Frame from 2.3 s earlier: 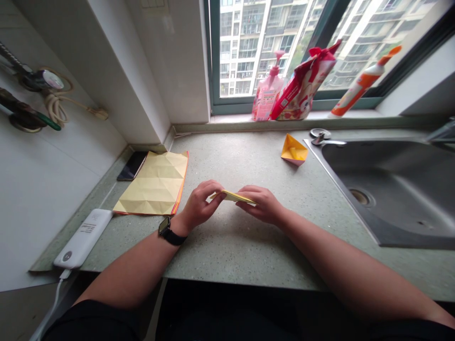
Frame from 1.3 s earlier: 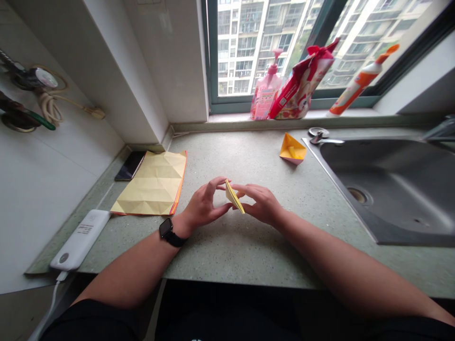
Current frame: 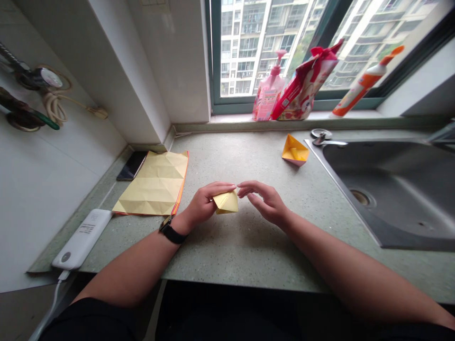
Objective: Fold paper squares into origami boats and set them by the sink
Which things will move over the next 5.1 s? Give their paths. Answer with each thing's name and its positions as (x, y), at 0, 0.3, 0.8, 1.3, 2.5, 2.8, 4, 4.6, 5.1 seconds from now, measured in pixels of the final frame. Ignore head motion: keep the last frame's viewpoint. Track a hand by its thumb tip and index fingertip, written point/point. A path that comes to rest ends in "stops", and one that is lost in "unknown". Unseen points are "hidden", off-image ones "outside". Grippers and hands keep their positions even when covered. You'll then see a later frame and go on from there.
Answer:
yellow origami boat: (226, 202) (224, 200) (230, 193) (229, 198) (232, 199) (233, 203) (238, 197) (232, 200) (233, 197)
left hand: (227, 198)/(237, 190) (226, 196)/(234, 188) (228, 198)/(235, 187) (232, 202)/(233, 200) (227, 197)/(229, 200) (232, 201)/(231, 201) (231, 200)/(230, 200) (234, 208)/(231, 210) (232, 205)/(226, 207)
right hand: (246, 196)/(238, 189) (232, 208)/(232, 197) (243, 195)/(239, 192) (238, 199)/(236, 203) (239, 201)/(236, 201) (239, 201)/(235, 202) (238, 197)/(237, 197) (234, 204)/(235, 207) (238, 203)/(243, 206)

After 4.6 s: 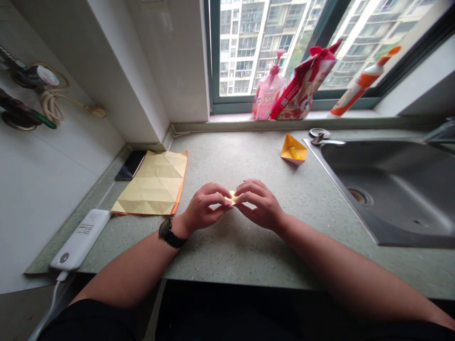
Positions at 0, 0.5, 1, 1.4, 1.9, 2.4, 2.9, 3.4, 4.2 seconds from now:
yellow origami boat: (232, 199) (232, 196) (238, 189) (241, 177) (243, 177) (239, 193) (235, 193) (226, 201) (233, 203)
left hand: (234, 207)/(230, 209) (231, 204)/(226, 206) (221, 189)/(217, 191) (213, 178)/(209, 182) (214, 182)/(212, 183) (228, 202)/(230, 202) (223, 194)/(228, 186) (225, 194)/(231, 193) (233, 213)/(236, 189)
right hand: (234, 203)/(234, 206) (238, 202)/(242, 205) (254, 183)/(255, 185) (271, 168)/(271, 170) (272, 166)/(275, 169) (251, 189)/(252, 191) (241, 194)/(240, 192) (244, 186)/(240, 175) (235, 197)/(230, 186)

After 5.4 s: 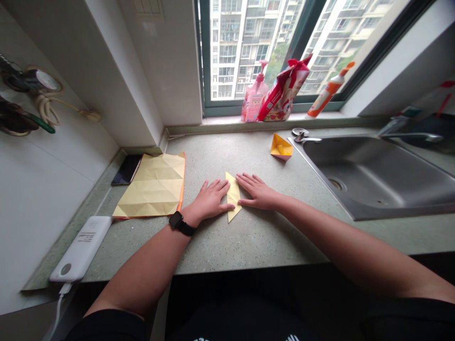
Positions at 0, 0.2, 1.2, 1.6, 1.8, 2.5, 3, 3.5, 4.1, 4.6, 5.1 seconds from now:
left hand: (234, 208)/(233, 185) (233, 206)/(232, 185) (233, 206)/(232, 185) (233, 207)/(231, 186) (233, 206)/(231, 184) (221, 191)/(225, 188) (229, 198)/(232, 189) (229, 193)/(231, 191) (225, 193)/(228, 185) (221, 186)/(222, 176) (223, 182)/(218, 188)
right hand: (237, 203)/(233, 179) (237, 206)/(234, 180) (233, 196)/(231, 184) (229, 187)/(227, 175) (231, 186)/(227, 175) (236, 178)/(230, 171) (228, 189)/(234, 174) (228, 189)/(232, 174) (232, 192)/(228, 176) (237, 182)/(231, 174) (237, 181)/(232, 174)

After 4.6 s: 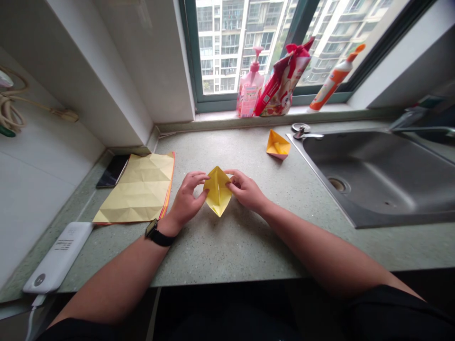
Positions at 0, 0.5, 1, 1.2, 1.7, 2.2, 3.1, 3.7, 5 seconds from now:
yellow origami boat: (218, 191) (218, 194) (219, 193) (214, 187) (218, 188) (240, 164) (328, 110) (288, 130) (291, 138)
left hand: (208, 190)/(209, 179) (208, 186)/(204, 192) (209, 186)/(201, 198) (205, 186)/(201, 197) (208, 187)/(203, 198) (208, 187)/(206, 187) (258, 168)/(259, 158) (270, 156)/(271, 155) (269, 153)/(270, 150)
right hand: (227, 185)/(221, 175) (225, 184)/(220, 176) (225, 181)/(224, 172) (224, 185)/(228, 180) (224, 182)/(227, 190) (243, 160)/(242, 170) (336, 108)/(319, 119) (291, 128)/(291, 133) (292, 134)/(291, 137)

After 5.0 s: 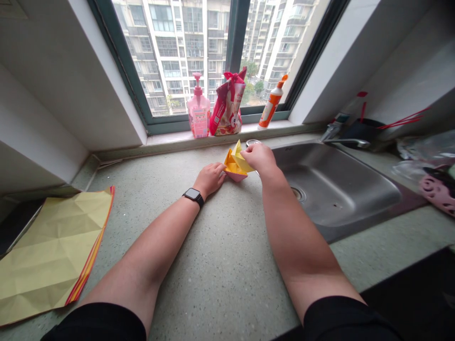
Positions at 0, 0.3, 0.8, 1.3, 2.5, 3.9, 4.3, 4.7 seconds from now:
yellow origami boat: (241, 159) (241, 158) (234, 161) (233, 164) (238, 162) stops
left hand: (225, 175)/(226, 171) (225, 175)/(226, 171) (225, 175)/(226, 171) (225, 175)/(228, 171) (213, 176)/(212, 169) (72, 301)/(73, 282) (67, 290)/(75, 269) (71, 285)/(92, 262)
right hand: (243, 154)/(243, 157) (243, 154)/(243, 156) (238, 161)/(240, 163) (235, 166)/(238, 167) (211, 165)/(208, 164) (207, 193)/(204, 190) stops

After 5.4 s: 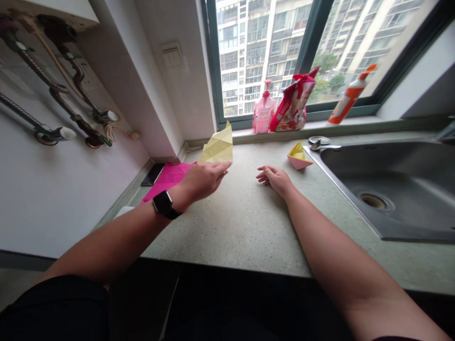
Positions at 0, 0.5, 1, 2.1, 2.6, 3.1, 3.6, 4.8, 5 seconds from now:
creased yellow paper sheet: (218, 152) (239, 188) (237, 187) (238, 191) (240, 194) (240, 191) (237, 196) (232, 189) (227, 189)
left hand: (225, 173)/(230, 164) (275, 230)/(277, 222) (259, 240)/(271, 226) (259, 241)/(271, 224) (259, 240)/(271, 225) (258, 241)/(268, 222) (250, 234)/(248, 217) (206, 189)/(210, 189) (200, 181)/(204, 178)
right hand: (260, 166)/(256, 172) (254, 179)/(253, 176) (234, 197)/(228, 195) (222, 178)/(218, 171) (238, 170)/(239, 161) (254, 164)/(257, 156) (249, 181)/(253, 172) (254, 169)/(246, 178) (257, 168)/(241, 180)

